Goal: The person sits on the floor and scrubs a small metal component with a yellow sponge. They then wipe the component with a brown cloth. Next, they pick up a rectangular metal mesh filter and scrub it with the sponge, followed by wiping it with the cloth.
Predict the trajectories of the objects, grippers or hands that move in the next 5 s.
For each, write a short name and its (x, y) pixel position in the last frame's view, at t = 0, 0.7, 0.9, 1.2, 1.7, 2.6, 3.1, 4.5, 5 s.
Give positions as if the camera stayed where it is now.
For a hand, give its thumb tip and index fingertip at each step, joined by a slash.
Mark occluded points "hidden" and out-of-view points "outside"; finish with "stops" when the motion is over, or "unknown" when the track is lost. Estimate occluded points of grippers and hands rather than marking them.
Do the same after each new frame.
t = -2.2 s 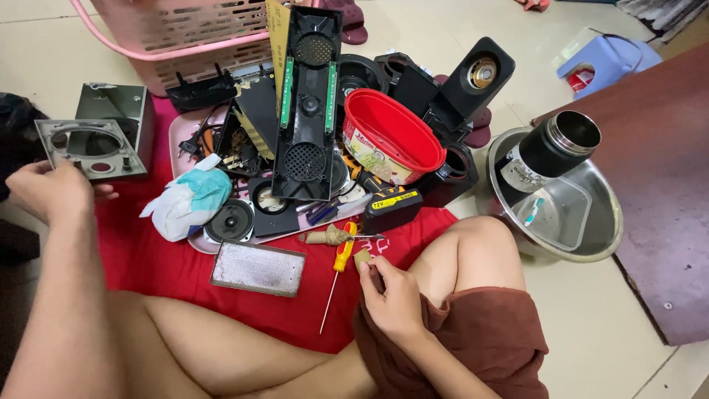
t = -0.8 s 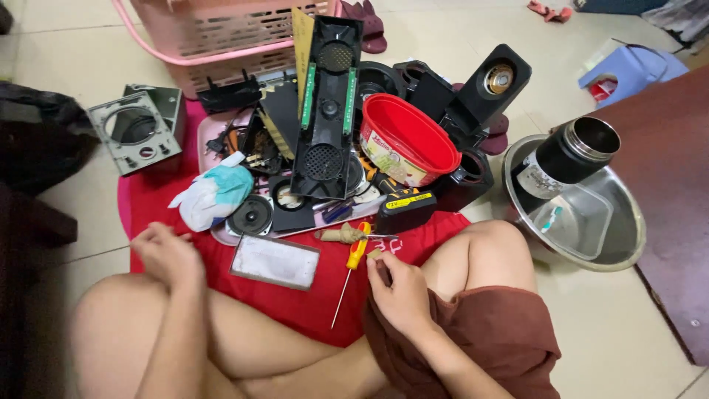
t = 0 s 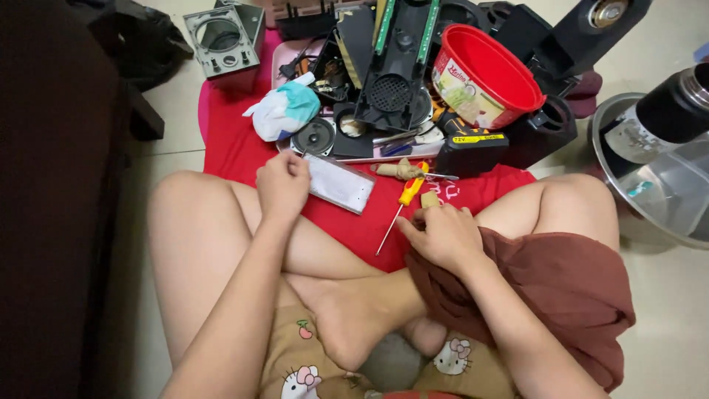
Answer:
rectangular metal mesh filter: (333, 184) (331, 186) (326, 184) (307, 152) (356, 195) (385, 223) (387, 222) (389, 216) (389, 216)
small yellow scrubbing pad: (430, 201) hidden hidden hidden hidden (381, 212) (384, 208) (396, 200) (387, 205)
left hand: (300, 165)/(305, 171) (310, 175)/(288, 164) (302, 171)/(294, 165) (293, 178)/(279, 168) (346, 209)/(337, 189) (378, 241)/(368, 219) (381, 241)/(370, 218) (389, 232)/(374, 208) (383, 223)/(373, 206)
right hand: (401, 222)/(413, 234) (428, 203)/(427, 203) (429, 203)/(426, 205) (422, 195)/(419, 183) (420, 192)/(421, 177) (392, 215)/(392, 203) (385, 216)/(389, 201) (392, 202)/(402, 189) (387, 206)/(388, 191)

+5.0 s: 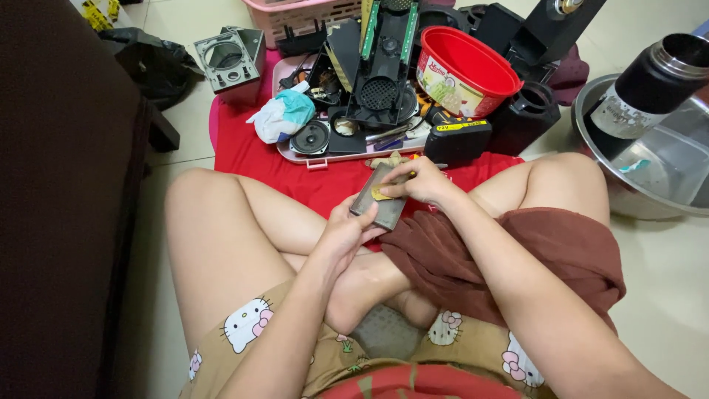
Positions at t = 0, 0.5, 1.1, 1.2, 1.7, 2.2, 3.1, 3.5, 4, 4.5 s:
small yellow scrubbing pad: (381, 193) (384, 183) (398, 173) (399, 171) (393, 177) (396, 177) (378, 208) (387, 187) (401, 170) (380, 184)
right hand: (381, 193)/(382, 180) (385, 185)/(396, 175) (402, 175)/(407, 172) (408, 174)/(410, 174) (396, 176)/(400, 177) (401, 178)/(403, 178) (378, 217)/(389, 196) (385, 194)/(399, 184) (397, 171)/(411, 172) (380, 192)/(389, 178)

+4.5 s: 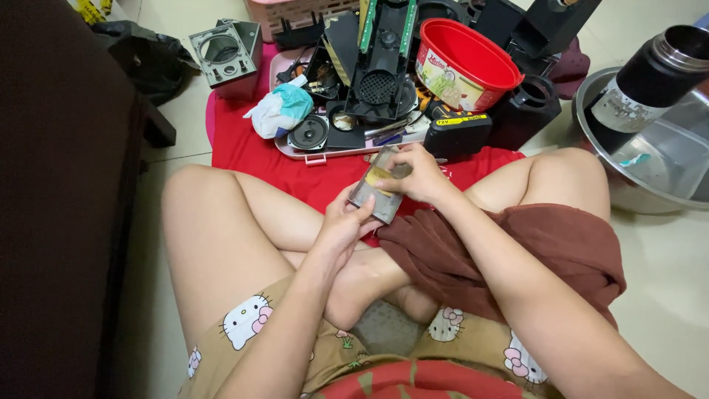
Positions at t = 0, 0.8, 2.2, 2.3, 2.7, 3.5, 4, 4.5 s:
rectangular metal mesh filter: (378, 186) (379, 188) (380, 188) (380, 188) (384, 191) (376, 190) (364, 196) (363, 194)
small yellow scrubbing pad: (379, 178) (376, 191) (383, 188) (381, 191) (394, 173) (395, 157) (366, 200) (357, 204)
left hand: (370, 196)/(363, 183) (371, 196)/(362, 184) (377, 201)/(368, 184) (376, 200)/(367, 184) (381, 200)/(371, 187) (354, 172)/(379, 182) (373, 191)/(372, 190) (366, 189)/(363, 192)
right hand: (379, 186)/(388, 172) (377, 201)/(386, 188) (383, 189)/(390, 176) (382, 195)/(387, 181) (393, 176)/(402, 167) (399, 156)/(408, 155) (367, 202)/(366, 187) (359, 210)/(365, 200)

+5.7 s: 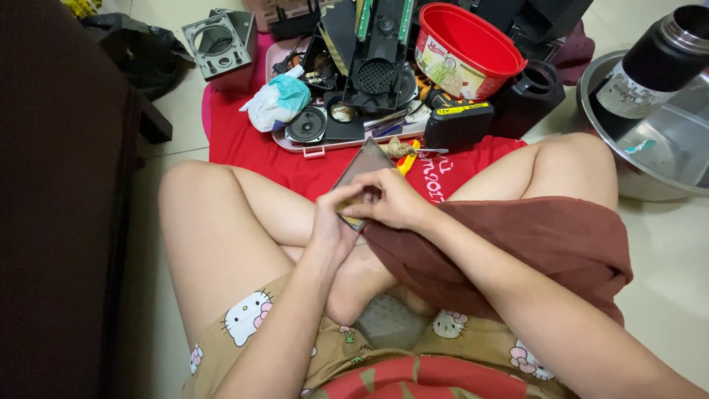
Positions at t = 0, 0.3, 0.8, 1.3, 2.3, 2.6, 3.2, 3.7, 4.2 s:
rectangular metal mesh filter: (364, 182) (363, 189) (364, 189) (366, 187) (365, 188) (364, 186) (367, 177) (376, 178) (367, 220)
small yellow scrubbing pad: (351, 214) (354, 194) (370, 167) (371, 178) (380, 163) (346, 209) (366, 165) (379, 156) (359, 202)
left hand: (358, 183)/(362, 181) (333, 173)/(363, 178) (336, 174)/(363, 180) (337, 174)/(365, 177) (340, 173)/(365, 180) (336, 177)/(356, 178) (338, 170)/(365, 171) (366, 178)/(369, 176) (338, 187)/(337, 200)
right hand: (349, 215)/(348, 203) (357, 196)/(357, 183) (372, 169)/(375, 161) (372, 177)/(375, 164) (378, 167)/(388, 157) (349, 216)/(352, 202) (363, 171)/(371, 159) (372, 156)/(382, 150) (351, 206)/(355, 198)

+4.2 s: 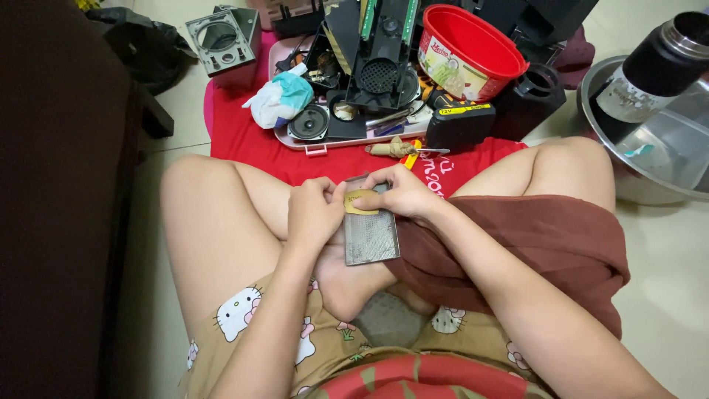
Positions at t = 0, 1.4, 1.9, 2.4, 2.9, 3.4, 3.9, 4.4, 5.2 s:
rectangular metal mesh filter: (369, 219) (379, 209) (378, 217) (373, 217) (373, 216) (401, 170) (400, 162) (398, 163) (387, 205)
small yellow scrubbing pad: (361, 202) (364, 189) (365, 197) (365, 202) (369, 194) (398, 149) (394, 149) (392, 153) (388, 180)
left hand: (340, 186)/(339, 199) (344, 164)/(352, 167) (345, 176)/(362, 176) (345, 183)/(342, 196) (346, 188)/(346, 193) (375, 128)/(374, 125) (367, 125)/(369, 121) (362, 129)/(366, 130) (370, 175)/(364, 177)
right hand: (353, 205)/(357, 197) (360, 192)/(364, 185) (357, 204)/(362, 195) (357, 204)/(362, 195) (364, 201)/(368, 195) (392, 153)/(396, 147) (399, 151)/(392, 147) (392, 152)/(391, 152) (382, 188)/(388, 181)

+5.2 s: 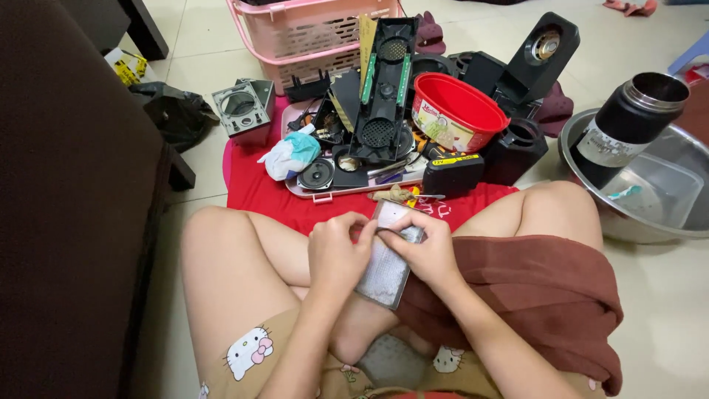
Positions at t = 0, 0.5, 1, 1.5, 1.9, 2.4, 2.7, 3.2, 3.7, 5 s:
rectangular metal mesh filter: (390, 254) (380, 260) (385, 262) (387, 263) (381, 247) (383, 252) (378, 259) (377, 262) (375, 260) (375, 254)
small yellow scrubbing pad: (390, 231) (401, 227) (408, 227) (405, 232) (400, 223) (398, 228) (393, 236) (391, 239) (389, 238) (384, 220)
left hand: (373, 226)/(368, 228) (379, 266)/(376, 263) (382, 269)/(380, 269) (389, 274)/(383, 269) (392, 267)/(391, 241) (372, 243)/(388, 232) (384, 249)/(391, 253) (382, 251)/(392, 257) (382, 249)/(391, 253) (371, 230)/(389, 242)
right hand: (385, 238)/(390, 232) (394, 236)/(401, 226) (405, 226)/(408, 222) (398, 235)/(404, 229) (393, 225)/(402, 221) (388, 232)/(401, 204) (383, 238)/(396, 215) (388, 232)/(398, 221) (382, 233)/(396, 229) (393, 233)/(384, 217)

